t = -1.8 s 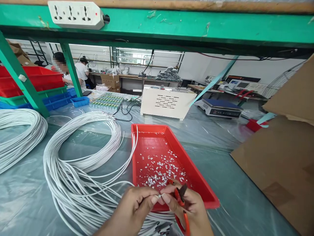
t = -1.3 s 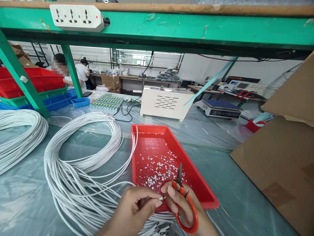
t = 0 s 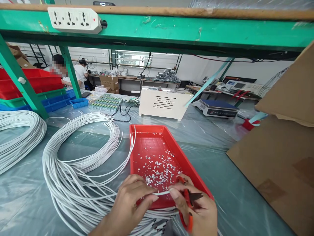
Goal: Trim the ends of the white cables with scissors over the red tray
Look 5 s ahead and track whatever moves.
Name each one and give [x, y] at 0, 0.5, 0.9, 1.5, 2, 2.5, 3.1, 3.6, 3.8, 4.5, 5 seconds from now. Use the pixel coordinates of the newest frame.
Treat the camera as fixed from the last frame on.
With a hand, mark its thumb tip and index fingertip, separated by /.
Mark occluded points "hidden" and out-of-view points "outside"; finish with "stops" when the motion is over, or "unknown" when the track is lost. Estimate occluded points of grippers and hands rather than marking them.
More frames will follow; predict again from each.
orange-handled scissors: [188, 202] [207, 185] [201, 189] [197, 191] [195, 190] [194, 184] [196, 171] [189, 172] [189, 171] [192, 172] [181, 185]
single white cable: [161, 193] [167, 205] [172, 216] [176, 219] [175, 219] hidden hidden hidden hidden hidden hidden
small bunch of white cables: [132, 149] [132, 149] [132, 149] [132, 149] [132, 149] [128, 152] [126, 154] [126, 155] [125, 155] [122, 149] [146, 167]
right hand: [169, 189]/[170, 194] [191, 176]/[195, 185] [182, 178]/[188, 188] [179, 181]/[180, 184] [178, 180]/[178, 183] [180, 175]/[181, 180] [189, 162]/[202, 178] [183, 167]/[194, 178] [183, 168]/[193, 178] [184, 164]/[190, 177] [171, 173]/[175, 184]

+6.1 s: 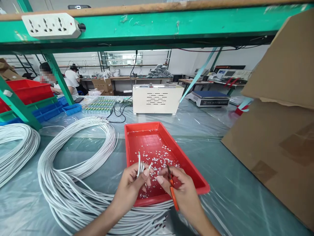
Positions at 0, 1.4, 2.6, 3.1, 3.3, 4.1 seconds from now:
orange-handled scissors: [172, 186] [170, 190] [165, 197] [158, 199] stops
small bunch of white cables: [140, 170] [141, 180] [137, 173] [138, 175] [139, 175] [139, 178]
left hand: [151, 169]/[153, 175] [154, 181]/[158, 184] [151, 171]/[150, 179] [152, 173]/[151, 180] [152, 174]/[151, 181] [151, 176]/[150, 190]
right hand: [157, 177]/[162, 178] [156, 182]/[177, 193] [160, 190]/[159, 210] [153, 191]/[154, 217] [152, 190]/[152, 218] [154, 186]/[154, 210]

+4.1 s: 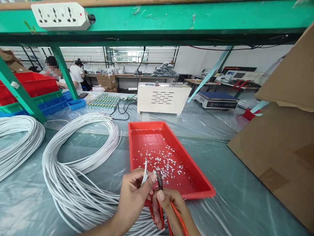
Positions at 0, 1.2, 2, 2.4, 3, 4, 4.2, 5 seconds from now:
orange-handled scissors: [162, 199] [180, 186] [178, 183] [176, 183] [176, 185] [174, 195] [173, 194] [176, 192]
small bunch of white cables: [145, 177] [151, 184] [148, 181] [150, 185] [149, 183] [149, 183] [150, 184] [148, 180]
left hand: [157, 176]/[156, 190] [161, 186]/[163, 192] [159, 179]/[164, 187] [159, 185]/[163, 194] [158, 181]/[159, 193] [157, 180]/[155, 192] [157, 180]/[154, 194] [158, 179]/[162, 192]
right hand: [160, 186]/[159, 211] [160, 182]/[163, 182] [162, 176]/[161, 178] [162, 181]/[162, 186] stops

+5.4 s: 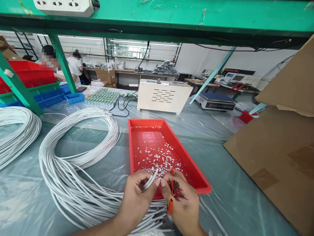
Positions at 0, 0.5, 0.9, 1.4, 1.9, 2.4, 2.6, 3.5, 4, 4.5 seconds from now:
orange-handled scissors: [172, 191] [172, 171] [176, 179] [177, 181] [178, 181] [178, 180] [178, 180] [174, 183] [174, 173] [177, 172]
small bunch of white cables: [150, 181] [148, 175] [149, 173] [151, 175] [152, 177] [151, 177] [152, 178] [148, 175] [151, 176] [149, 178]
left hand: [161, 176]/[160, 184] [158, 174]/[156, 175] [159, 173]/[156, 184] [161, 177]/[159, 185] [165, 182]/[161, 188] [165, 181]/[161, 189] [165, 180]/[161, 193] [159, 178]/[161, 195] [164, 182]/[160, 186] [160, 193]/[159, 197]
right hand: [162, 184]/[163, 191] [171, 168]/[168, 168] [166, 170]/[161, 167] [160, 175]/[156, 177] [160, 180]/[161, 179] [160, 181]/[161, 182] [159, 182]/[164, 181] [160, 176]/[157, 179] [170, 168]/[164, 163] [167, 167]/[167, 172]

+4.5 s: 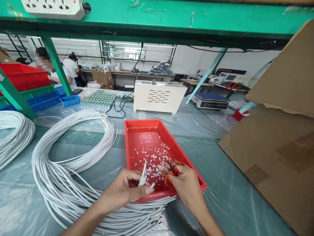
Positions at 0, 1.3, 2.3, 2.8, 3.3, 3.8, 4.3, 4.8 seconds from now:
orange-handled scissors: [172, 172] [179, 179] [174, 179] [173, 183] [174, 186] [174, 186] [173, 189] [171, 186]
small bunch of white cables: [143, 180] [147, 175] [142, 168] [141, 172] [142, 173] [144, 181] [139, 176] [144, 183]
left hand: [154, 194]/[153, 198] [149, 177]/[150, 189] [158, 163]/[160, 164] [162, 172]/[160, 178] [164, 176]/[164, 185] [160, 178]/[164, 186] [160, 180]/[159, 186] [156, 177]/[161, 185]
right hand: [162, 168]/[163, 173] [159, 173]/[156, 172] [161, 172]/[173, 178] [159, 178]/[179, 187] [159, 180]/[181, 189] [161, 180]/[182, 191] [161, 181]/[181, 192] [161, 179]/[179, 191]

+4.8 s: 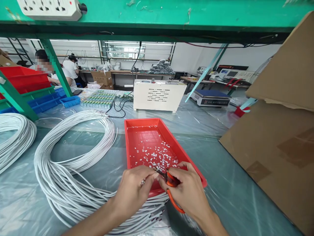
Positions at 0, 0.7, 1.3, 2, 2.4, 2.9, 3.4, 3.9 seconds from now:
orange-handled scissors: [170, 184] [170, 182] [172, 190] [180, 186] [176, 181] [176, 179] [175, 181] [176, 175]
small bunch of white cables: [143, 182] [140, 176] [148, 190] [148, 201] [147, 198] [150, 192] [145, 188] [140, 179]
left hand: [155, 175]/[160, 183] [154, 174]/[159, 182] [153, 183]/[161, 188] [158, 194]/[161, 201] [156, 188]/[163, 191] [157, 183]/[164, 189] [157, 182]/[164, 188] [156, 173]/[159, 190]
right hand: [160, 177]/[178, 188] [158, 177]/[174, 186] [175, 185]/[170, 192] [167, 191]/[171, 196] [163, 182]/[165, 187] [163, 178]/[165, 185] [162, 182]/[166, 187] [162, 171]/[165, 180]

